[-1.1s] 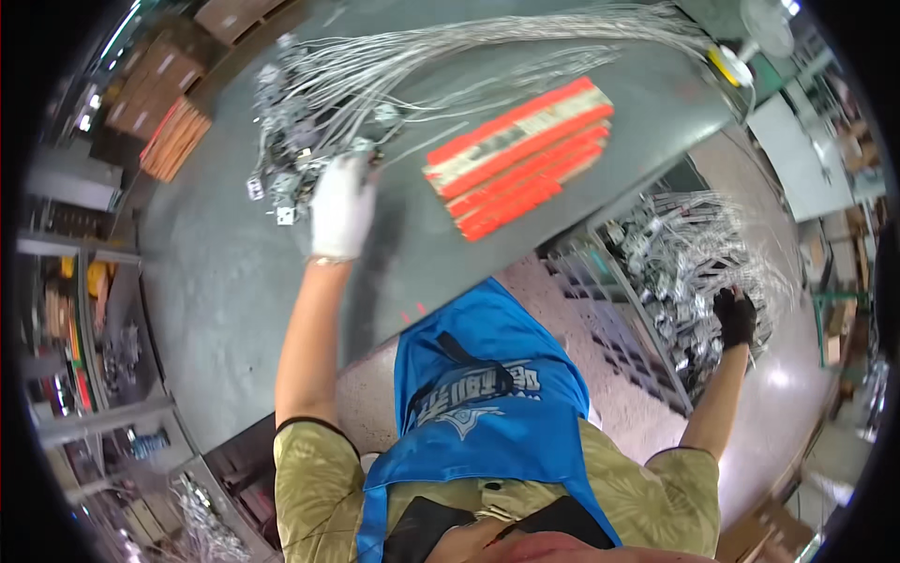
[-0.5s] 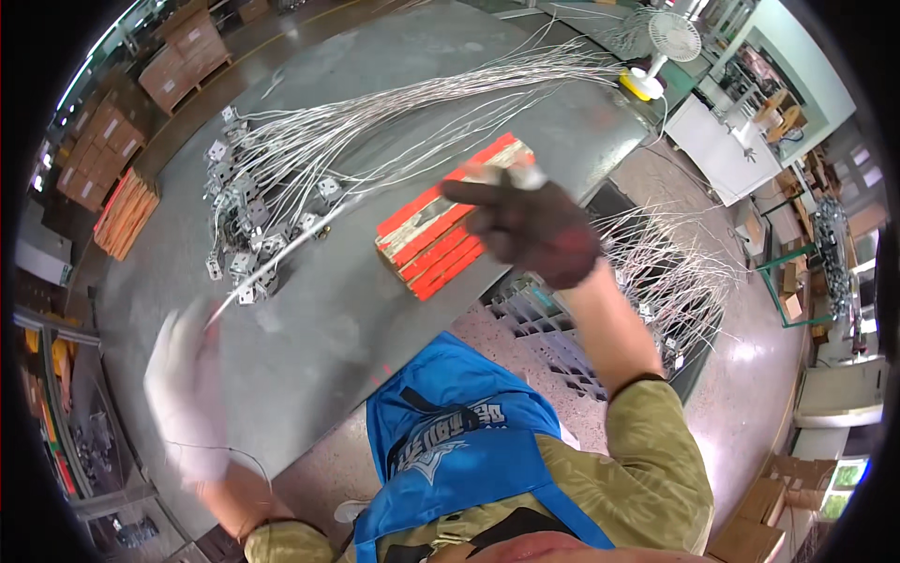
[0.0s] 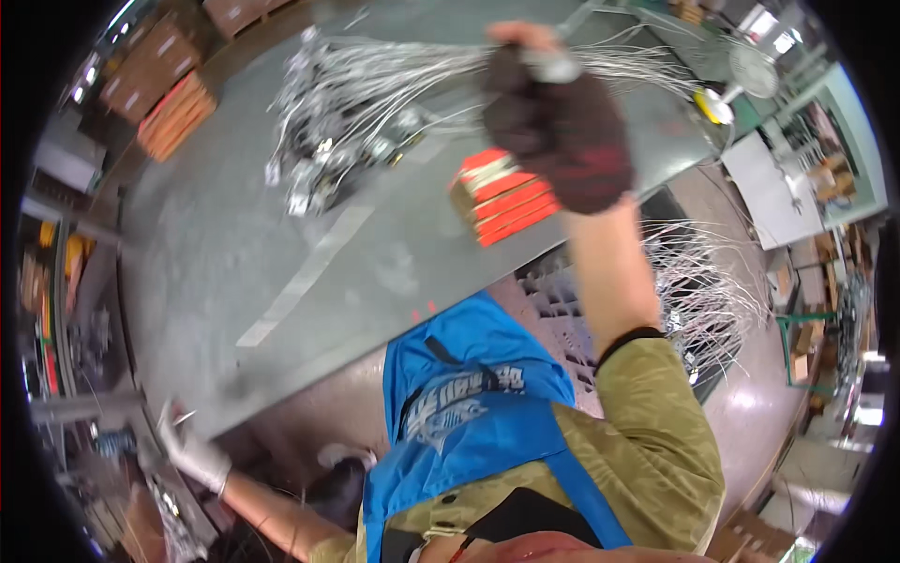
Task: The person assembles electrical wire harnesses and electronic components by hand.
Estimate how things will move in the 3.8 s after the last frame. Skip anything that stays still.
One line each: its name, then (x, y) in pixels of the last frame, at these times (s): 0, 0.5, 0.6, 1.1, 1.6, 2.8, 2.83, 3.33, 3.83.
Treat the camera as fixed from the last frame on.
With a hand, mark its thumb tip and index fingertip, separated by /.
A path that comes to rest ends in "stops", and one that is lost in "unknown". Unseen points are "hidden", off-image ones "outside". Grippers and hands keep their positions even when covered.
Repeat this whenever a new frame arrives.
metal switch with long thin wire: (184, 417) (490, 278) (499, 273) (522, 253) (530, 247) (479, 293) (483, 289) (492, 277) (489, 275)
left hand: (188, 416)/(174, 397) (398, 318)/(394, 314) (395, 321)/(391, 318) (392, 321)/(390, 314) (389, 331)/(388, 325) (408, 334)/(402, 331) stops
right hand: (542, 43)/(503, 45) (646, 175)/(645, 171) (631, 175)/(635, 173) (638, 160)/(649, 159) (651, 155)/(662, 160) (665, 159)/(667, 152) (662, 161)/(660, 151) (557, 207)/(554, 217) (552, 202)/(550, 212)

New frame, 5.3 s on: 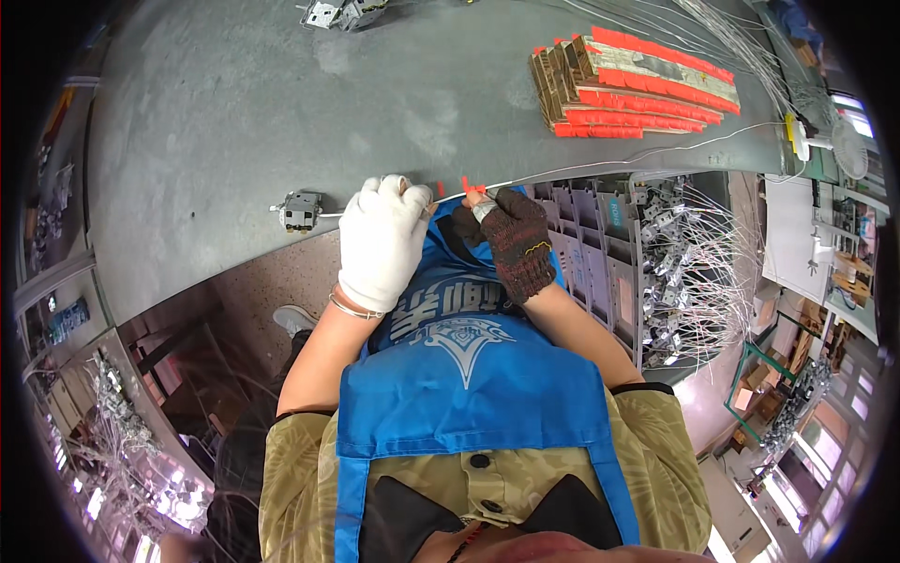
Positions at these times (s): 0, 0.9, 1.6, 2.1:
metal switch with long thin wire: (503, 183) (494, 186) (503, 223) (520, 209)
small red tape piece: (475, 189) (465, 195) (466, 226) (473, 213)
left hand: (428, 208)/(421, 197) (423, 210)/(423, 198) (415, 227)/(427, 219) (434, 224)/(439, 223)
right hand: (469, 200)/(469, 210) (448, 203)/(441, 215) (647, 206)/(617, 189) (751, 208)/(737, 188)

